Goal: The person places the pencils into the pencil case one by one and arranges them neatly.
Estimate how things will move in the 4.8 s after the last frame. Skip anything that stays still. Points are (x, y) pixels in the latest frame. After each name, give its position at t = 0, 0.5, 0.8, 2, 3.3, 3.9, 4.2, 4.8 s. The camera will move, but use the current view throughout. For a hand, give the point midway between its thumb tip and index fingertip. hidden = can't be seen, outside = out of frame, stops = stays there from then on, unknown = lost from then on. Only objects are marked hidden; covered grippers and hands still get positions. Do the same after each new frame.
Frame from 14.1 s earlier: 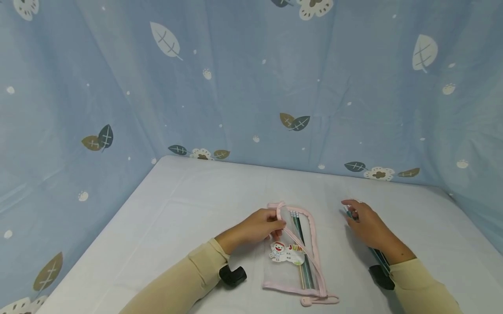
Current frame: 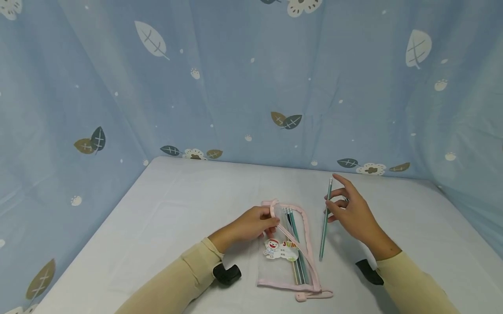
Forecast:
teal striped pencil: (325, 219) (316, 219) (314, 222) (306, 235) (302, 247) stops
right hand: (329, 189) (320, 189) (315, 195) (303, 208) (294, 234) (292, 234) (293, 233) (301, 224)

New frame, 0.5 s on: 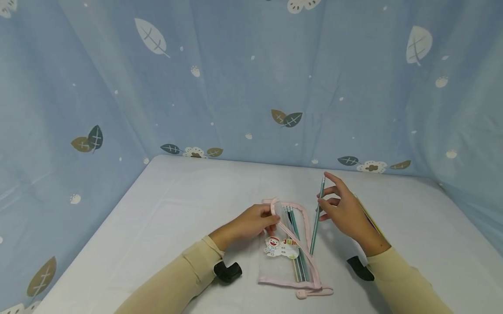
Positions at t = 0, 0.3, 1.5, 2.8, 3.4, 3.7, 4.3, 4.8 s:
teal striped pencil: (317, 216) (314, 220) (307, 232) (303, 244) stops
right hand: (321, 187) (315, 193) (304, 206) (295, 231) (292, 232) (293, 230) (302, 222) (312, 213)

